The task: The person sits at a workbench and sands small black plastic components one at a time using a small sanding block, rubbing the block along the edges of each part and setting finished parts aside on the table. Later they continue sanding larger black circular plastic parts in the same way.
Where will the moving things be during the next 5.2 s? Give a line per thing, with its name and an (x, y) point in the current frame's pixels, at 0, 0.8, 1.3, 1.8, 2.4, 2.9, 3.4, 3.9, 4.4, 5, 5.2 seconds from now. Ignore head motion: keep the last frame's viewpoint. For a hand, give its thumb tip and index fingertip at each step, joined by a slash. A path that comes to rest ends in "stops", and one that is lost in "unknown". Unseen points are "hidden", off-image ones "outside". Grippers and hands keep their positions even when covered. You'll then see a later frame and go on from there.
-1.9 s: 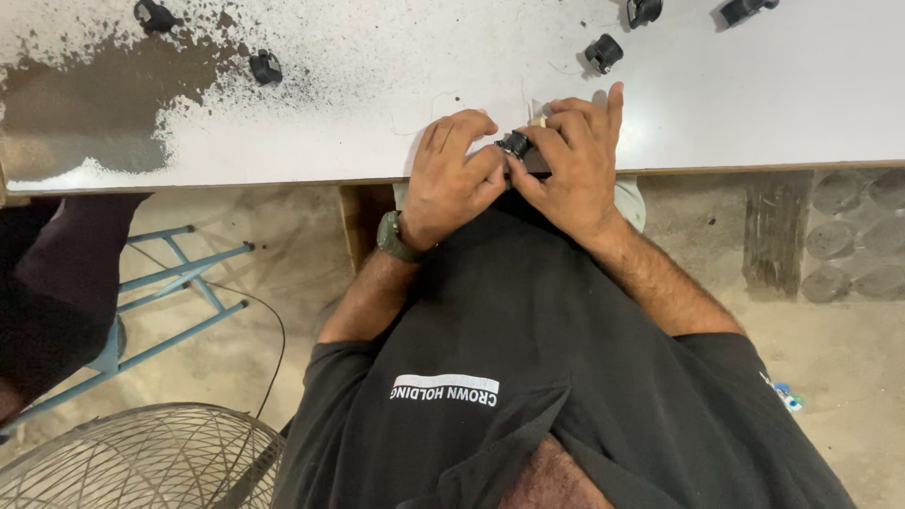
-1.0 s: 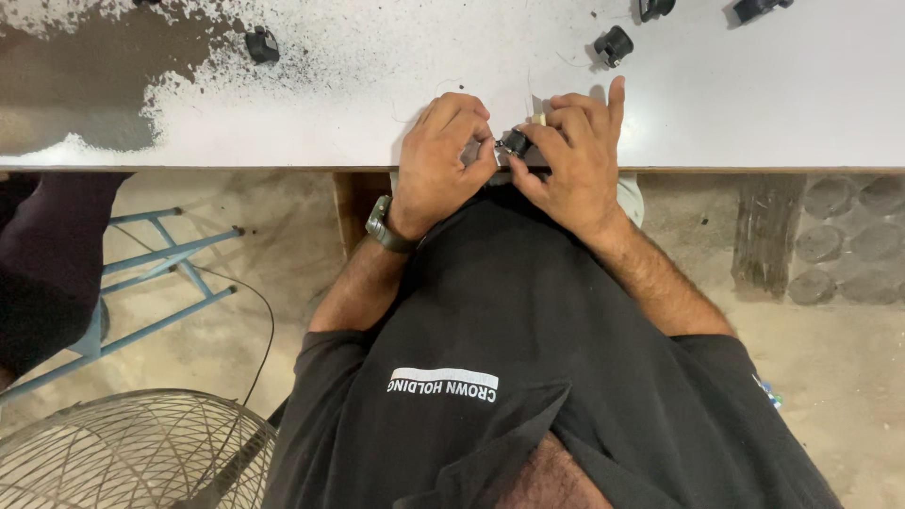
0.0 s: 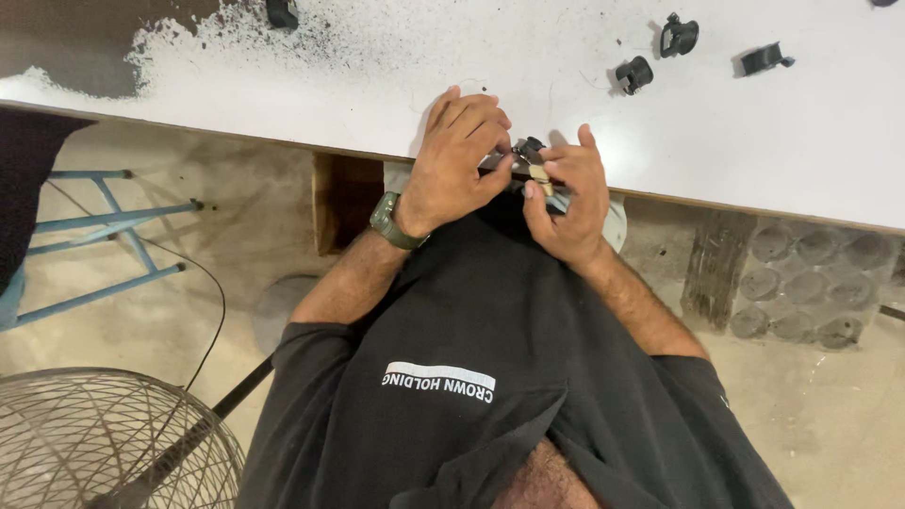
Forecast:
small blade-like sanding tool with cream grip: (537, 173) (549, 183) (549, 179) (511, 132) (575, 84) (517, 62) outside outside outside (522, 93) (531, 107)
small black plastic part: (529, 150) (527, 150) (529, 148) (530, 120) (835, 70) stops
small black plastic part: (281, 13) (281, 13) (281, 13) (281, 13) (283, 16) (313, 40) (329, 38) (485, 114) (494, 125) (510, 126) (522, 142)
left hand: (507, 158)/(501, 146) (516, 160)/(507, 153) (511, 156)/(505, 152) (436, 118)/(429, 116) (315, 13)/outside (335, 35)/outside (343, 51)/(329, 12) (476, 129)/(489, 94) (460, 127)/(474, 83) (503, 122)/(495, 117) (501, 138)/(493, 133)
right hand: (535, 179)/(550, 169) (540, 174)/(543, 169) (543, 172)/(548, 162) (536, 143)/(532, 135) (583, 97)/(589, 73) (519, 75)/(519, 60) outside outside (605, 21)/(605, 12) (503, 148)/(510, 110) (527, 161)/(524, 126)

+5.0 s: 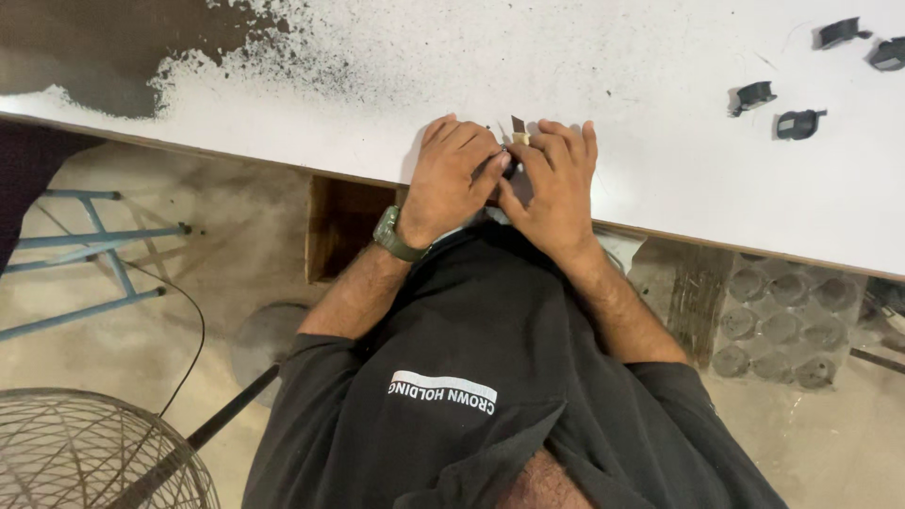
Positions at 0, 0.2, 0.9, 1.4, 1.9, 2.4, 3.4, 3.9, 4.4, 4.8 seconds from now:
small blade-like sanding tool with cream grip: (520, 133) (529, 145) (529, 139) (530, 136) (537, 202) (542, 210) (538, 215) (542, 227) stops
small black plastic part: (509, 161) (520, 176) (529, 173) stops
left hand: (504, 158)/(496, 153) (500, 172)/(494, 167) (514, 182)/(517, 162) (506, 190)/(508, 173) (515, 190)/(514, 177) (517, 188)/(517, 177) (516, 189)/(517, 178) stops
right hand: (502, 182)/(509, 147) (523, 195)/(522, 162) (531, 188)/(526, 158) (537, 186)/(531, 156) (533, 209)/(550, 196) (536, 207)/(544, 195) (532, 207)/(536, 196) (535, 211)/(540, 208) (535, 208)/(535, 203) (534, 207)/(534, 203)

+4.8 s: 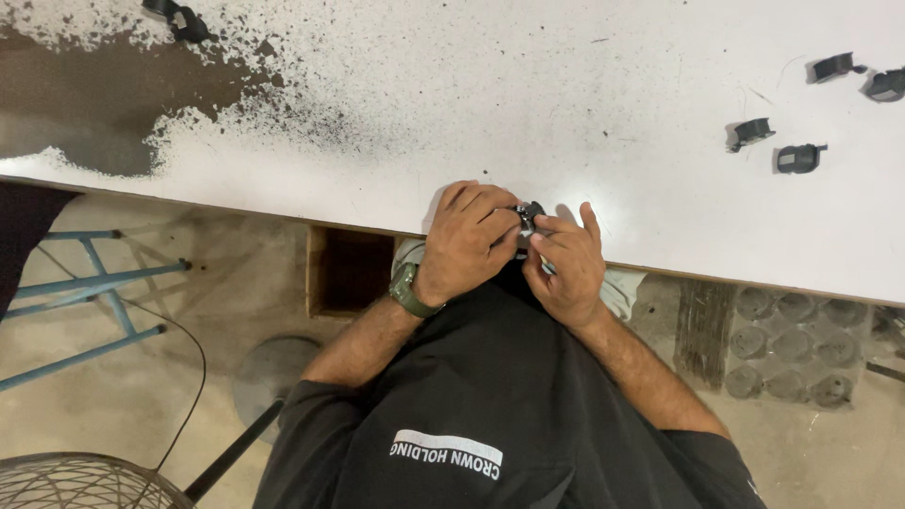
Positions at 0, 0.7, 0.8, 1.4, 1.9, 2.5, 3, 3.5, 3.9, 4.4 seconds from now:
small blade-like sanding tool with cream grip: (543, 262) (543, 249) (545, 240) (555, 185) (555, 184) (556, 186) (555, 191) (549, 194) (550, 192) (542, 192)
left hand: (514, 229)/(515, 222) (511, 222)/(511, 215) (511, 223)/(510, 215) (475, 195)/(471, 189) (470, 187)/(467, 177) (494, 222)/(494, 199) (503, 215)/(502, 207) (496, 214)/(495, 210) (496, 216)/(499, 205) (507, 219)/(510, 212)
right hand: (536, 242)/(535, 240) (533, 237)/(533, 232) (542, 237)/(539, 232) (510, 233)/(539, 193) (508, 230)/(538, 192) (510, 227)/(538, 194) (518, 223)/(537, 201) (515, 221)/(534, 204) (514, 219)/(535, 203) (510, 227)/(527, 204)

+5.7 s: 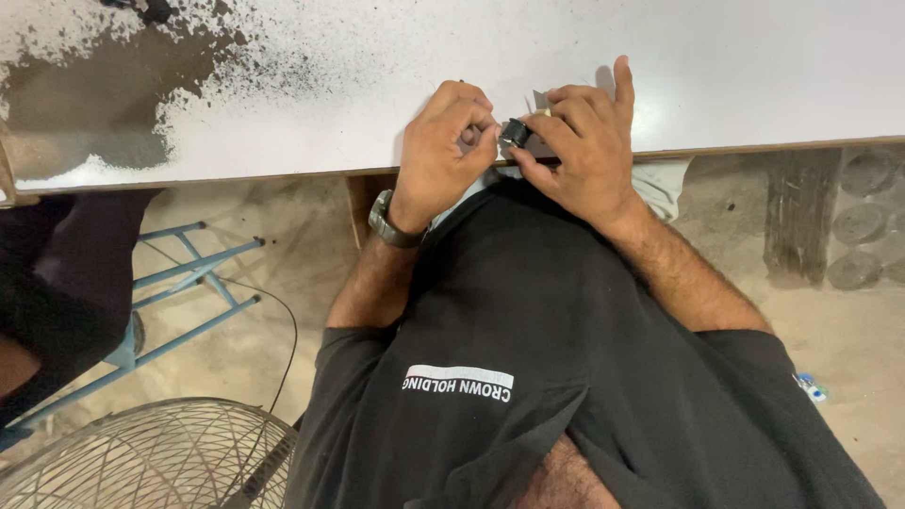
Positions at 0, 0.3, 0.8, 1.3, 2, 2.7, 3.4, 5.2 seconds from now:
small blade-like sanding tool with cream grip: (542, 103) (540, 103) (571, 106) (545, 158) (554, 163) (519, 196) (488, 182) (533, 117)
small black plastic part: (513, 134) (512, 132) (518, 130) (531, 127) (533, 127) (524, 124) (524, 124) hidden
left hand: (495, 129)/(486, 128) (487, 134)/(477, 134) (490, 143)/(485, 115) (512, 143)/(502, 137) (515, 142)/(507, 142) (467, 123)/(462, 124) (416, 115)/(418, 118) unknown
right hand: (519, 149)/(532, 127) (519, 148)/(532, 126) (547, 138)/(554, 123) (544, 159)/(546, 150) (549, 152)/(541, 150) (530, 201)/(520, 204) (503, 201)/(492, 197) (526, 149)/(529, 112)

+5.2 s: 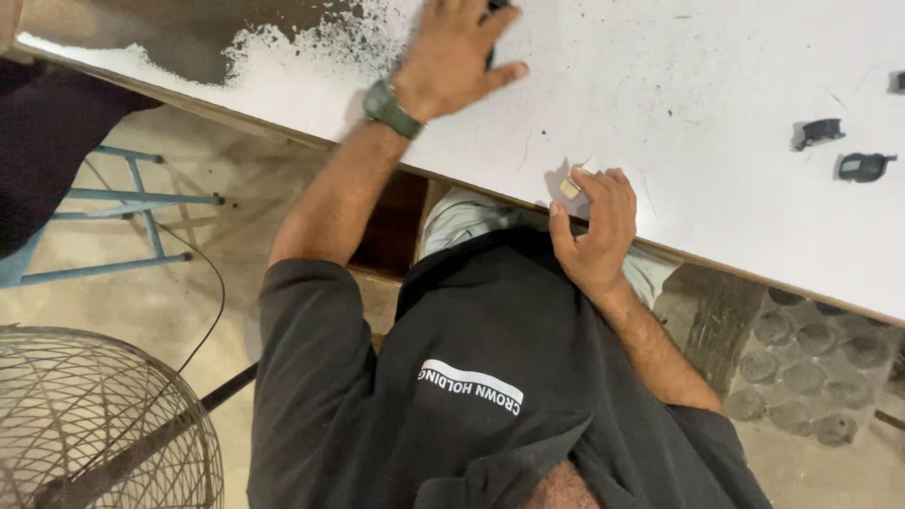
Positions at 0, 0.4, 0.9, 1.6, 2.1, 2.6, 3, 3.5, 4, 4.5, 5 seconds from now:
small blade-like sanding tool with cream grip: (577, 180) (638, 191) (648, 191) (612, 158) (598, 175) (586, 216) (580, 226) (579, 227) (576, 227) stops
round black plastic part: hidden (550, 117) (537, 114) (563, 170) (571, 187) stops
right hand: (558, 204)/(577, 175) (622, 209)/(639, 186) (632, 200)/(642, 189) (580, 201)/(595, 171) (564, 200)/(588, 185) (579, 218)/(597, 209) (570, 216)/(581, 212) (571, 215)/(580, 212) (569, 212)/(578, 210) (570, 219)/(580, 221) (570, 218)/(573, 215)

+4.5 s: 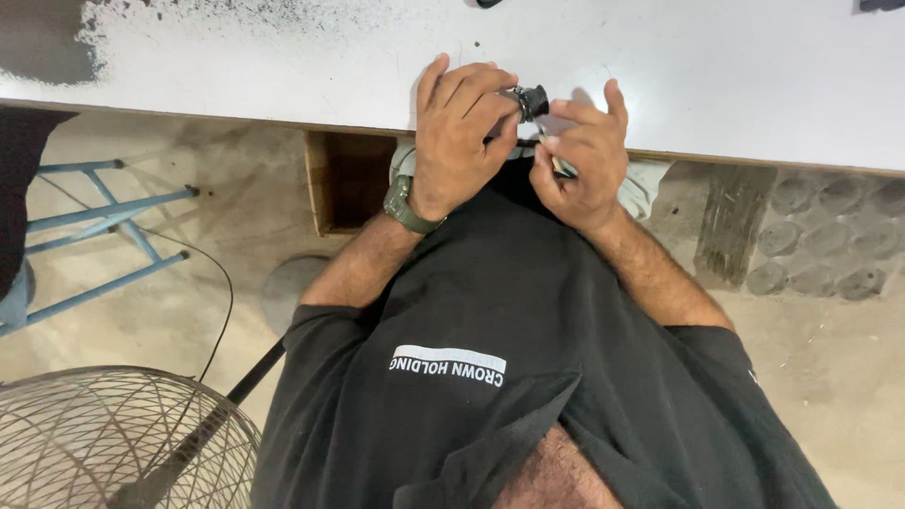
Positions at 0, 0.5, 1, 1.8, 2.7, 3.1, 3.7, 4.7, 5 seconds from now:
small blade-like sanding tool with cream grip: (544, 146) (542, 150) (548, 153) (538, 138) (547, 64) (551, 65) (543, 72) stops
round black plastic part: (530, 102) (531, 100) (532, 99) (525, 95) (522, 97) (520, 96) (520, 102) (514, 111) (514, 108)
left hand: (511, 113)/(510, 111) (512, 116)/(510, 116) (513, 115)/(513, 111) (506, 114)/(506, 107) (501, 101)/(503, 88) (489, 115)/(493, 103) (499, 121)/(509, 108) (483, 117)/(481, 109) (484, 117)/(481, 110)
right hand: (541, 141)/(549, 143) (541, 139)/(541, 137) (542, 137)/(543, 132) (531, 120)/(531, 121) (519, 117)/(531, 82) (517, 115)/(538, 86) (514, 123)/(534, 93) stops

